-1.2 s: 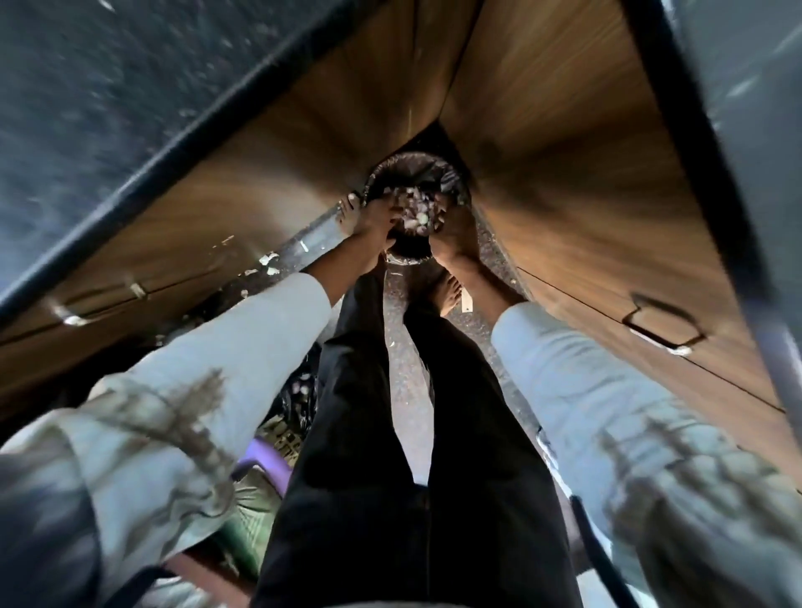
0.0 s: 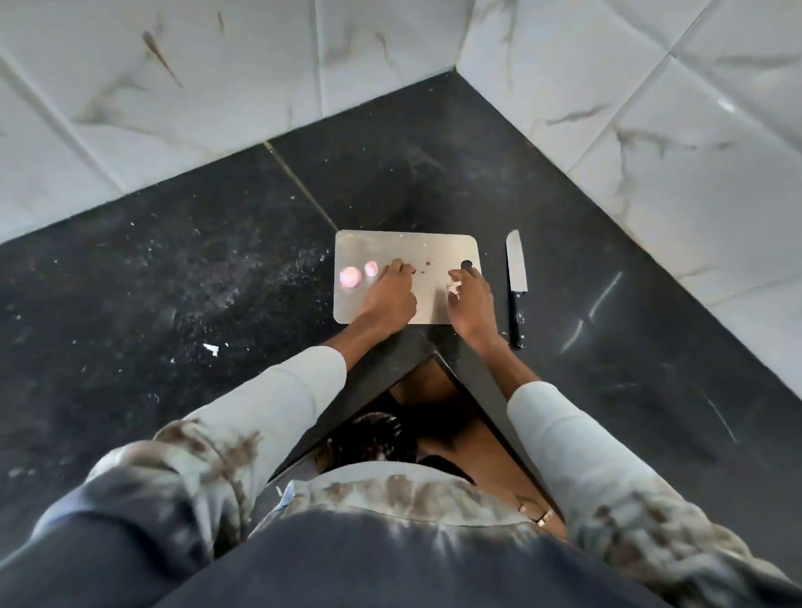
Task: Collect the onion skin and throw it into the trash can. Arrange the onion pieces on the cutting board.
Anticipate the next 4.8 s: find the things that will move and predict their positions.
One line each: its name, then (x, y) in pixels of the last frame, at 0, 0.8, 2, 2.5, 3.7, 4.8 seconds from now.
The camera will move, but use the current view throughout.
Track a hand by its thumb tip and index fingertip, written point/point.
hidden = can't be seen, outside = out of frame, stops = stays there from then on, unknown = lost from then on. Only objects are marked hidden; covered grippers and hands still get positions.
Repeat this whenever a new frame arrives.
onion skin scraps: (452, 287) (433, 255) (421, 262) (434, 282) (420, 432) hidden
left hand: (408, 292)/(409, 267) (405, 271)/(410, 256) (400, 270)/(409, 261) (399, 277)/(404, 258) (402, 440)/(410, 434) (406, 401)/(411, 380)
right hand: (453, 296)/(452, 275) (443, 256)/(429, 252) (432, 263)/(421, 266) (439, 285)/(430, 277) (425, 438)/(426, 428) (410, 393)/(406, 385)

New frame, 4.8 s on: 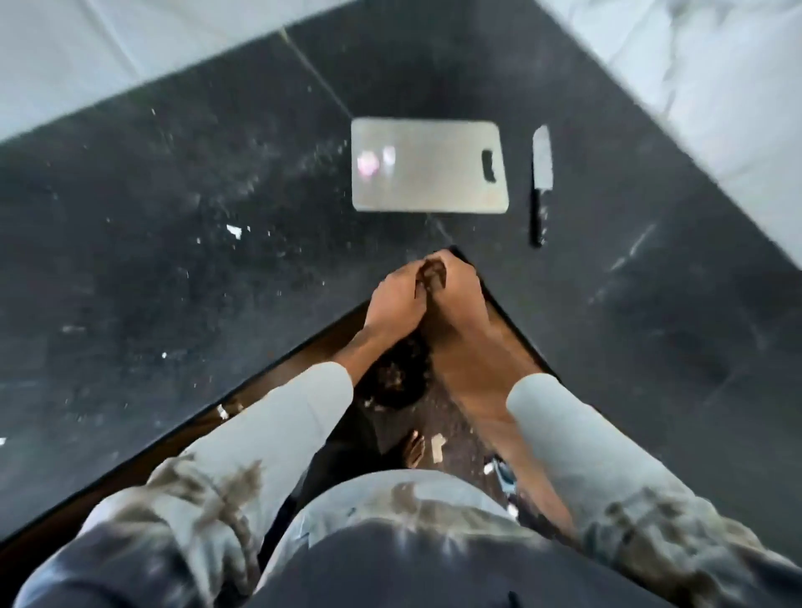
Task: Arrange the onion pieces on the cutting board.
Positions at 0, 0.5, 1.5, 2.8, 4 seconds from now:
larger peeled pink onion piece: (367, 163) (381, 159) (408, 151) (411, 154) (419, 156)
smaller peeled pink onion piece: (388, 157) (388, 157) (431, 152) stops
left hand: (422, 279)/(428, 261) (373, 166)/(375, 145) (413, 153)/(411, 136) (418, 160)/(414, 142) (438, 149)/(422, 139)
right hand: (427, 275)/(423, 268) (417, 156)/(413, 157) (429, 154)/(432, 147) (436, 154)/(443, 146) (534, 181)/(547, 174)

